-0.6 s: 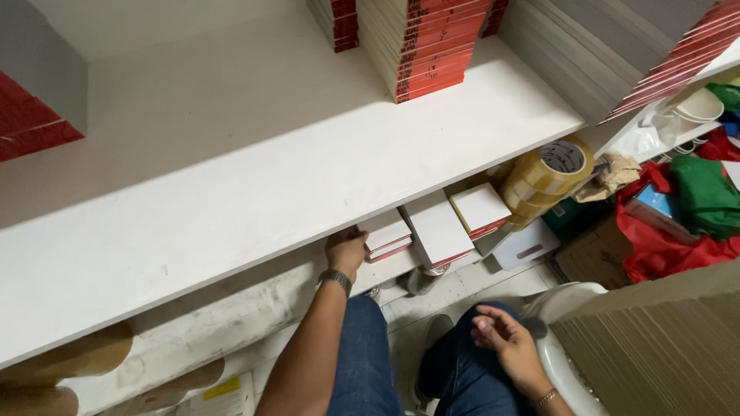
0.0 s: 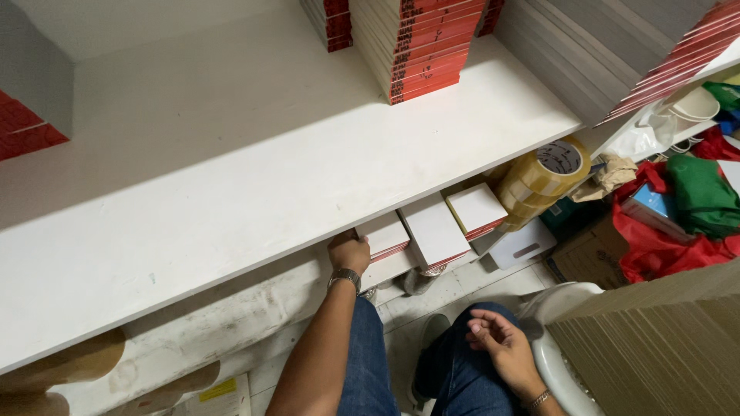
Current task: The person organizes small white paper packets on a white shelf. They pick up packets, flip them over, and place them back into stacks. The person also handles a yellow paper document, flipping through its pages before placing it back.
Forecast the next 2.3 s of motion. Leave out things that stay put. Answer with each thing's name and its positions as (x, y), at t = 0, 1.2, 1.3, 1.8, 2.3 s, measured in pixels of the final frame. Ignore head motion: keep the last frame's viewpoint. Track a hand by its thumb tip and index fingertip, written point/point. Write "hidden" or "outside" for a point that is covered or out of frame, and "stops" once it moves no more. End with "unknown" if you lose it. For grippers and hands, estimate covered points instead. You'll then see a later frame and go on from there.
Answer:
left hand: (365, 240)/(367, 251) (389, 247)/(380, 250) (410, 253)/(406, 246) (360, 170)/(358, 159) (317, 156)/(324, 143)
right hand: (478, 334)/(474, 319) (475, 316)/(474, 301) (480, 284)/(481, 265) outside outside

